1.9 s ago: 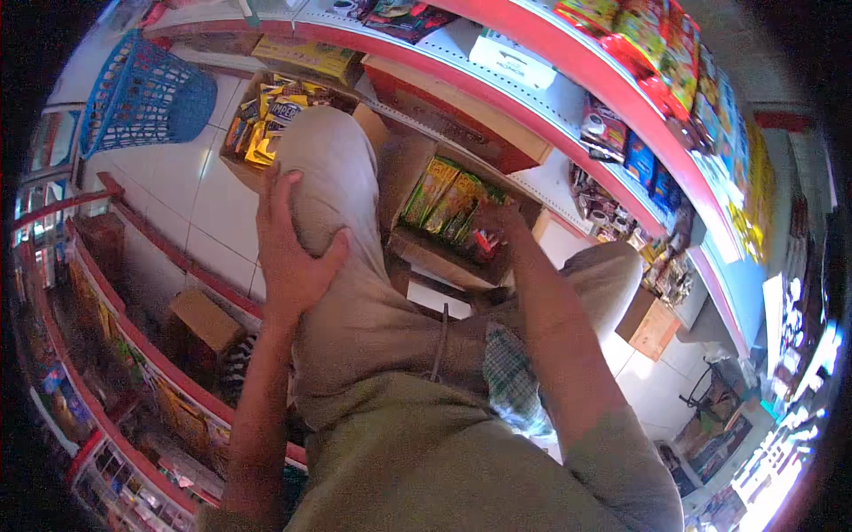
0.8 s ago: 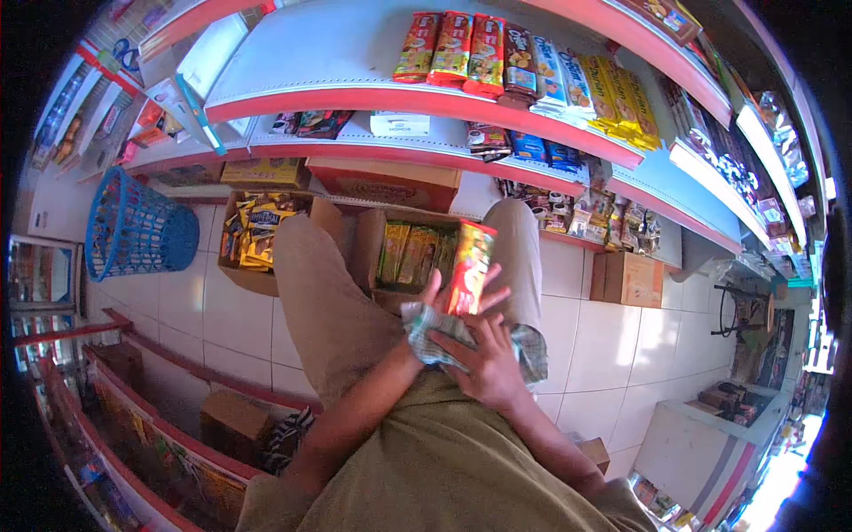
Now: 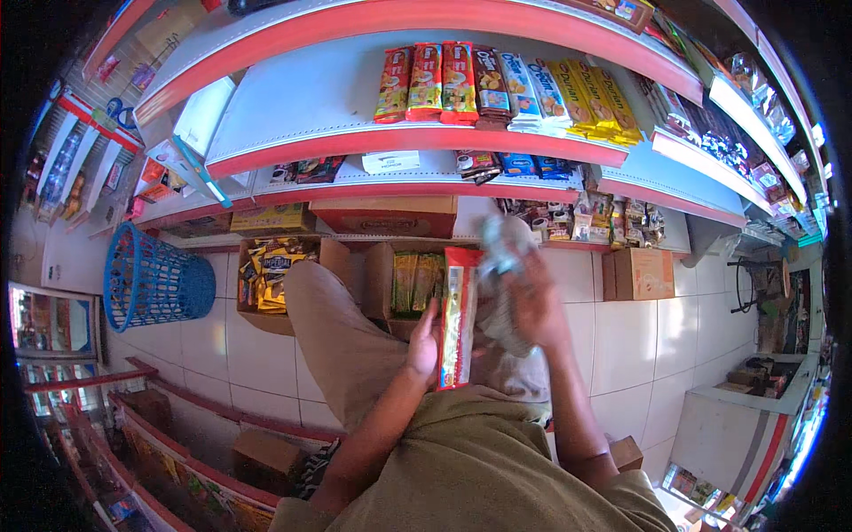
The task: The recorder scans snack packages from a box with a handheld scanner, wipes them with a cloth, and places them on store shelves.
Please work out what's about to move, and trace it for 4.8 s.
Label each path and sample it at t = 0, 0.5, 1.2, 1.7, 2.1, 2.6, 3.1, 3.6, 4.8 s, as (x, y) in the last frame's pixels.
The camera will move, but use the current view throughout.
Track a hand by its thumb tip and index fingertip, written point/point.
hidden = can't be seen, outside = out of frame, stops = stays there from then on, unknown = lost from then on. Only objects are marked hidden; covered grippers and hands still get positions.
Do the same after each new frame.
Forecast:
red biscuit packet: (458, 319) (441, 305) (415, 267) (393, 257) (412, 267) (430, 266) (433, 263) (417, 276) (372, 262)
black handheld barcode scanner: hidden outside outside (253, 14) (448, 279) (454, 292) (455, 289) (267, 66) outside
green checked cloth: (506, 273) (505, 387) (503, 353) stops
left hand: (430, 304)/(469, 298) (412, 290)/(457, 272) (388, 271)/(408, 253) (379, 267)/(387, 254) (403, 265)/(409, 266) (421, 274)/(417, 276) (425, 274)/(422, 276) (405, 263)/(411, 259) (362, 254)/(363, 246)
right hand: (509, 277)/(514, 246) (492, 414)/(482, 394) (285, 27)/outside (282, 37)/outside (444, 318)/(439, 301) (471, 316)/(474, 284) (470, 318)/(477, 279) (320, 100)/(278, 36) (406, 296)/(413, 266)

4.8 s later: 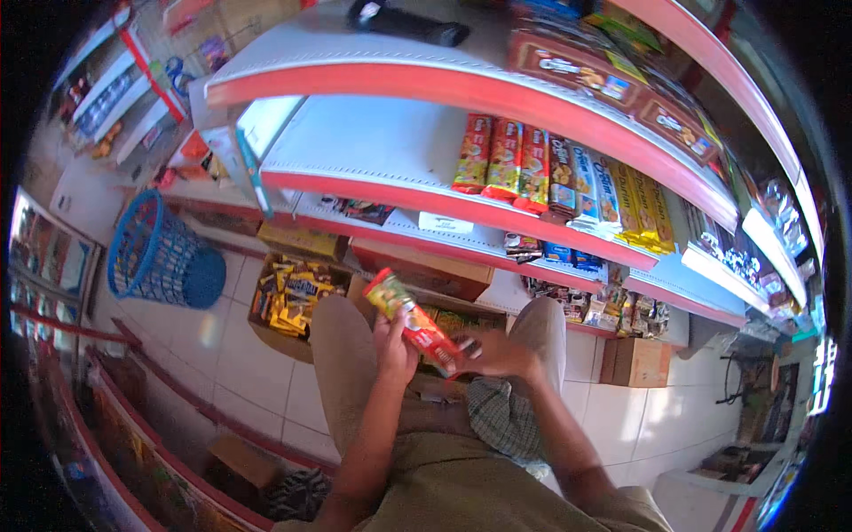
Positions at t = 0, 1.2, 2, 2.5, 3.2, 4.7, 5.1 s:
red biscuit packet: (414, 323) (504, 162) hidden hidden hidden hidden hidden
red biscuit packet: hidden hidden hidden hidden (449, 347) (531, 362) (528, 361)
green checked cloth: (506, 419) (506, 419) (506, 419) (506, 419) (506, 419) (596, 368) (523, 395)
left hand: (405, 313)/(405, 304) (465, 162)/(459, 147) (370, 360)/(340, 324) (334, 374)/(299, 345) (419, 358)/(411, 335) (504, 398)/(499, 396) (497, 404)/(493, 401)
right hand: (445, 364)/(453, 335) (503, 203)/(501, 176) (459, 348)/(459, 342) (479, 377)/(481, 366) (466, 341)/(460, 349) (625, 346)/(615, 344) (518, 387)/(519, 375)

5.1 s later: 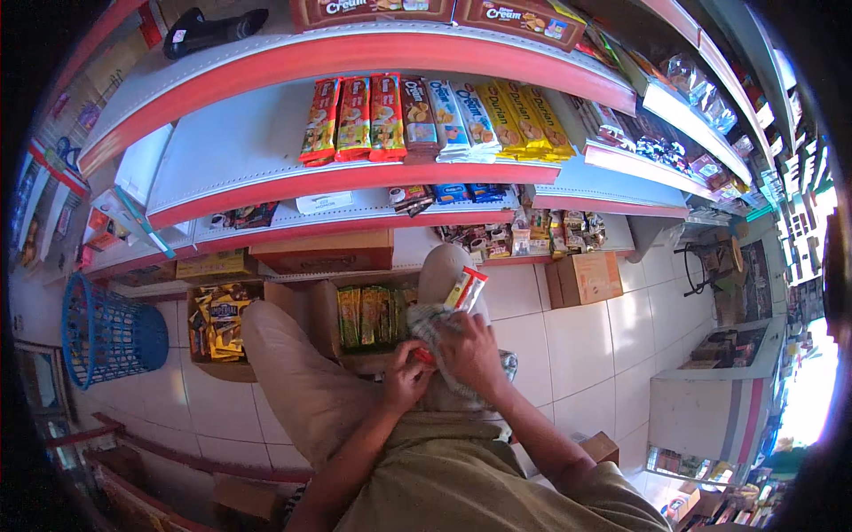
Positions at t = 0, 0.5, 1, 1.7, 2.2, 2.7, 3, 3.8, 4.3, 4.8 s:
red biscuit packet: (450, 313) (419, 312) (395, 312) (334, 306) (320, 301) (299, 303) (312, 300) (343, 296) stops
black handheld barcode scanner: (213, 31) (213, 31) (213, 31) (213, 31) (209, 30) (342, 372) (372, 368) (218, 175) (217, 21) (217, 29)
green checked cloth: (453, 348) (500, 302) (467, 383) stops
left hand: (434, 365)/(428, 364) (384, 340)/(374, 345) (323, 325)/(321, 327) (305, 340)/(327, 300) (294, 344)/(317, 292) (283, 350)/(297, 293) (291, 349)/(310, 293) (348, 314)/(328, 294) (346, 314)/(337, 297) (350, 319)/(340, 302)
right hand: (447, 342)/(444, 329) (502, 270)/(504, 264) (457, 309)/(459, 289) (218, 194)/(215, 150) (212, 47)/(236, 16) (370, 400)/(346, 366) (398, 395)/(387, 363) (252, 228)/(229, 146) (225, 36)/(228, 2) (291, 279)/(258, 260)

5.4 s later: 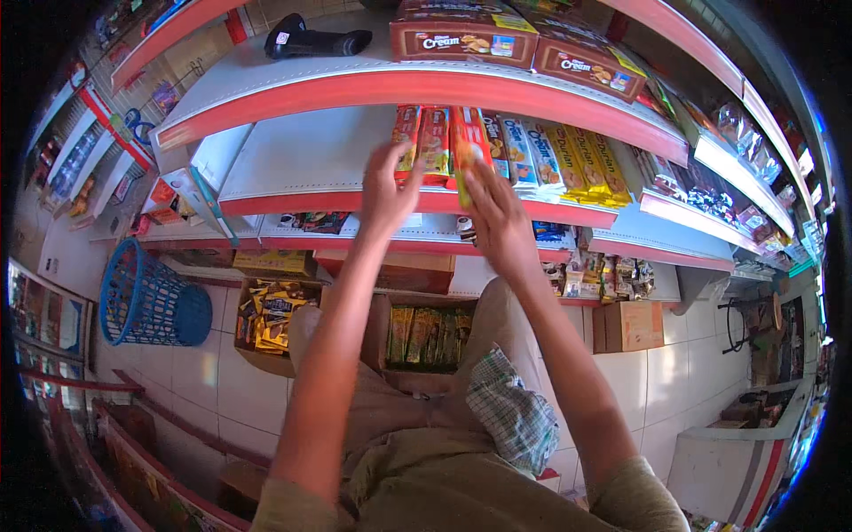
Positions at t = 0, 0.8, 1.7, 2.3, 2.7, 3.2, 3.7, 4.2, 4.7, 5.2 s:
green and yellow biscuit packet: hidden hidden hidden hidden (413, 319) (450, 300) (508, 353) (504, 357) (518, 362) (485, 357)
green checked cloth: (511, 412) (511, 412) (529, 448) (541, 446) (504, 427) (489, 437) (470, 385) (627, 365) (497, 367) (573, 382)
left hand: (425, 163)/(410, 137) (367, 317)/(359, 306) (423, 360)/(418, 359) (431, 369)/(426, 367) (408, 324)/(401, 308) (409, 324)/(406, 313) (467, 371)/(478, 361) (467, 380)/(479, 369) (462, 395)/(467, 389) (448, 357)/(440, 354)
right hand: (469, 211)/(470, 176) (509, 417)/(506, 383) (544, 400)/(549, 398) (556, 404)/(562, 403) (516, 384)/(523, 376) (525, 433)/(500, 409) (509, 361)/(509, 341) (645, 363)/(635, 332) (500, 384)/(510, 357) (605, 385)/(606, 375)

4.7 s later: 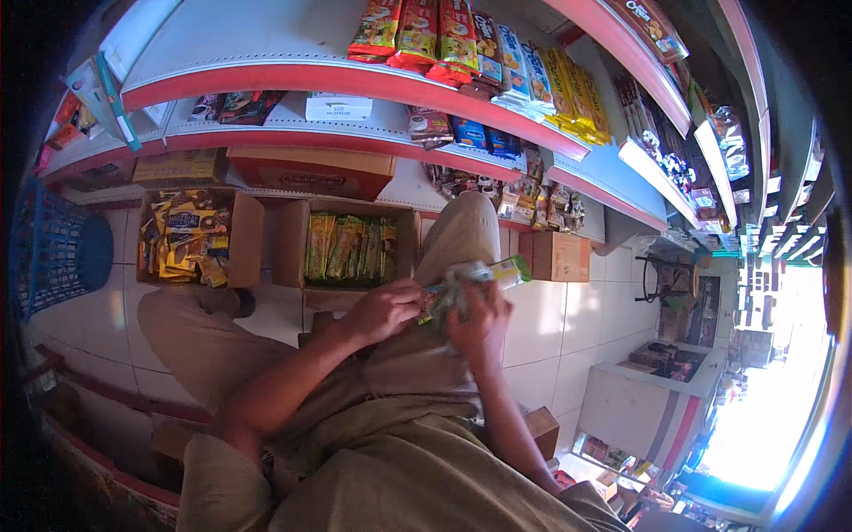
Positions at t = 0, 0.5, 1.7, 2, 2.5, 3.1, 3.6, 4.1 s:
green and yellow biscuit packet: (474, 286) (450, 281) (228, 158) (221, 155) (218, 160) (228, 159) (242, 170) (267, 155)
black handheld barcode scanner: hidden hidden hidden hidden (291, 214) (318, 207) hidden hidden
green checked cloth: (462, 293) (535, 312) (455, 368) stops
left hand: (409, 321)/(417, 315) (403, 279)/(395, 276) (222, 164)/(224, 132) (219, 161)/(219, 141) (215, 169)/(213, 148) (227, 167)/(222, 147) (214, 169)/(247, 143) (233, 168)/(261, 147)
right hand: (452, 309)/(464, 280) (560, 318)/(559, 307) outside unknown

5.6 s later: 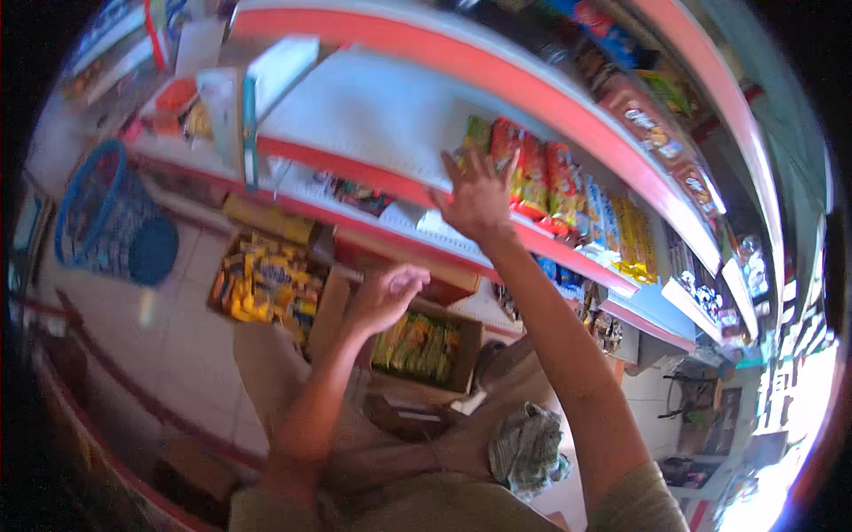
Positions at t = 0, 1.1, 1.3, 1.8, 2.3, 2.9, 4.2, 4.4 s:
green and yellow biscuit packet: hidden hidden hidden (426, 303) (443, 343) (464, 369) (447, 406) (439, 347)
green checked cloth: (527, 452) (527, 452) (527, 452) (527, 452) (521, 437) (479, 305) (533, 445) (523, 463)
left hand: (423, 283)/(425, 280) (435, 355)/(427, 346) (434, 358)/(423, 350) (434, 294)/(430, 289) (426, 303)/(463, 292) (459, 329)/(486, 332) (474, 404)/(474, 407) (457, 338)/(463, 346)
right hand: (432, 189)/(452, 157) (403, 379)/(401, 370) (416, 365)/(412, 355) (439, 363)/(443, 333) (512, 459)/(514, 439) (486, 264)/(487, 243) (544, 452)/(553, 435) (528, 491)/(541, 458)

